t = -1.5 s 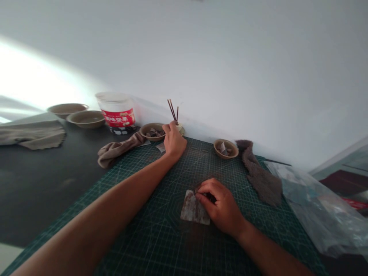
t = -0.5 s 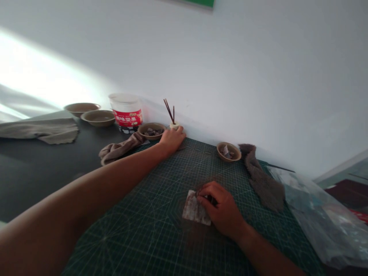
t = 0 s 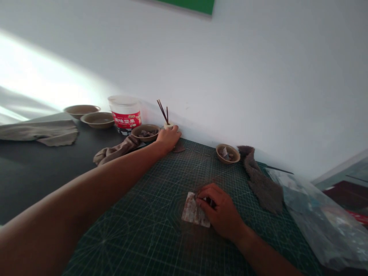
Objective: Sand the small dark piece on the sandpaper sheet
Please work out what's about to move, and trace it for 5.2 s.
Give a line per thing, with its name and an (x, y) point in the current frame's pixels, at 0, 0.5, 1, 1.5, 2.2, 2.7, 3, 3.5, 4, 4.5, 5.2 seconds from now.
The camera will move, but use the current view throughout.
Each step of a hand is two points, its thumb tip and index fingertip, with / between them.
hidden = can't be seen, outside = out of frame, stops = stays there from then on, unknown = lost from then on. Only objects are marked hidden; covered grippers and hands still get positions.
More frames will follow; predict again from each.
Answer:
small dark piece: (196, 197) (199, 208) (199, 206) (201, 205) (199, 211) (203, 198) (200, 201) (203, 194) (193, 214) (205, 204) (193, 224)
left hand: (179, 141)/(179, 135) (193, 168)/(198, 167) (186, 209)/(189, 201) (183, 217)/(187, 204) stops
right hand: (199, 201)/(198, 203) (200, 213)/(199, 214) (202, 212)/(200, 215) (200, 212)/(200, 218) (203, 214)/(204, 223) (205, 211)/(202, 218) (203, 211)/(199, 218) (203, 206)/(201, 212) (204, 210)/(203, 217) (205, 212)/(205, 220) (200, 216)/(200, 224)

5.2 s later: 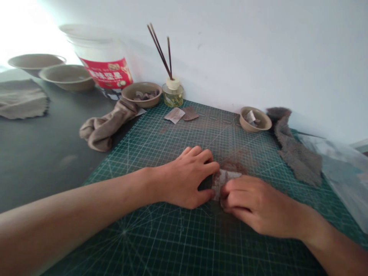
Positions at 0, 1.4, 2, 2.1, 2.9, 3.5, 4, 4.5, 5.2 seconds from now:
small dark piece: (222, 200) (232, 190) (232, 182) (221, 186) (228, 187) (222, 191) (228, 187) (243, 172) (309, 268)
left hand: (212, 193)/(213, 177) (212, 193)/(212, 176) (212, 192)/(213, 175) (212, 193)/(213, 176) (212, 192)/(213, 176) (211, 193)/(213, 176) (212, 192)/(214, 175) (214, 188)/(217, 172) (203, 156)/(200, 145)
right hand: (230, 192)/(231, 200) (232, 193)/(236, 202) (232, 184)/(235, 192) (233, 181)/(234, 189) (233, 189)/(238, 197) (230, 190)/(233, 197) (232, 189)/(236, 197) (242, 182)/(243, 179) outside/(316, 244)

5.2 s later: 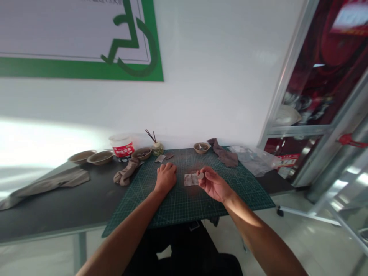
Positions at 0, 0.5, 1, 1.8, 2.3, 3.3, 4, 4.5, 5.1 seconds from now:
small dark piece: (200, 176) (191, 168) (192, 170) (192, 169) (191, 169) (190, 171) hidden hidden hidden
left hand: (179, 172)/(176, 168) (182, 174)/(178, 169) (185, 175)/(182, 170) (183, 173)/(180, 169) (184, 174)/(182, 170) (190, 177)/(188, 171) (190, 180)/(188, 175) (191, 181)/(189, 174) (187, 183)/(182, 179)
right hand: (205, 174)/(203, 172) (197, 164)/(192, 163) (195, 166)/(192, 165) (193, 168)/(191, 167) (191, 170)/(190, 168) (191, 169)/(189, 168) (193, 172)/(196, 168) (198, 172)/(201, 169) (197, 176)/(200, 172)

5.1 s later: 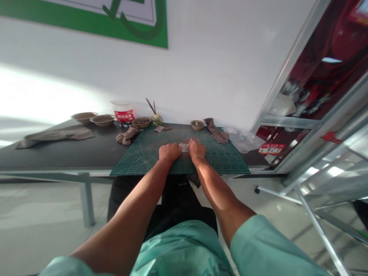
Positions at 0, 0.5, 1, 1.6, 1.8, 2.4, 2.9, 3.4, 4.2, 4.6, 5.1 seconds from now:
small dark piece: hidden hidden hidden (190, 143) (187, 143) (183, 148) (183, 147) (183, 146) (182, 149) (184, 145) (182, 149)
right hand: (189, 147)/(192, 145) (189, 147)/(193, 145) (189, 147)/(193, 145) (189, 144)/(188, 141) (189, 145)/(186, 142) (184, 150)/(182, 149) (185, 149)/(185, 150) stops

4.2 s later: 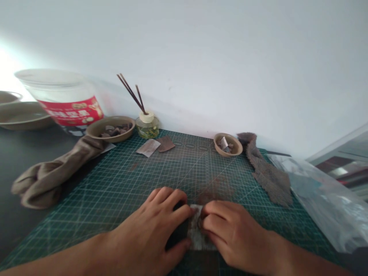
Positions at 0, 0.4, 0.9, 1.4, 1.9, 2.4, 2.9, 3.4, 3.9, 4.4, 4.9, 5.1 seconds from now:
small dark piece: (201, 222) (206, 208) (201, 226) (206, 212) (200, 221) (209, 216) (203, 217) (211, 215) (205, 216) (206, 215) (209, 208) (203, 221)
right hand: (210, 223)/(209, 228) (210, 221)/(211, 228) (208, 233)/(210, 238) (209, 229)/(209, 233) (209, 228)/(209, 233) (211, 230)/(212, 236) (210, 227)/(213, 231) (211, 232)/(217, 235) (211, 223)/(213, 229) (208, 223)/(210, 228) (213, 217)/(214, 224) (209, 221)/(210, 226)

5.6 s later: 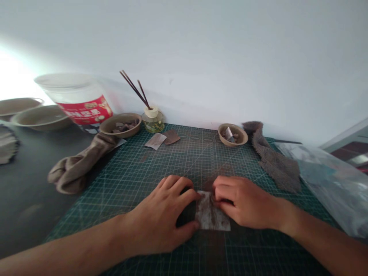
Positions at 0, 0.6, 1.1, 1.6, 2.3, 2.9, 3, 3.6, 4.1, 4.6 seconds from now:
small dark piece: (214, 197) (213, 195) (205, 212) (211, 218) (212, 220) (208, 226) (209, 199) (209, 193) (209, 220) (221, 174)
right hand: (214, 210)/(217, 215) (215, 207)/(219, 214) (216, 214)/(220, 219) (215, 220)/(220, 227) (216, 218)/(221, 224) (218, 221)/(221, 228) (218, 208)/(220, 216) (217, 205)/(219, 211) (217, 214)/(218, 219) (224, 178)/(224, 180)

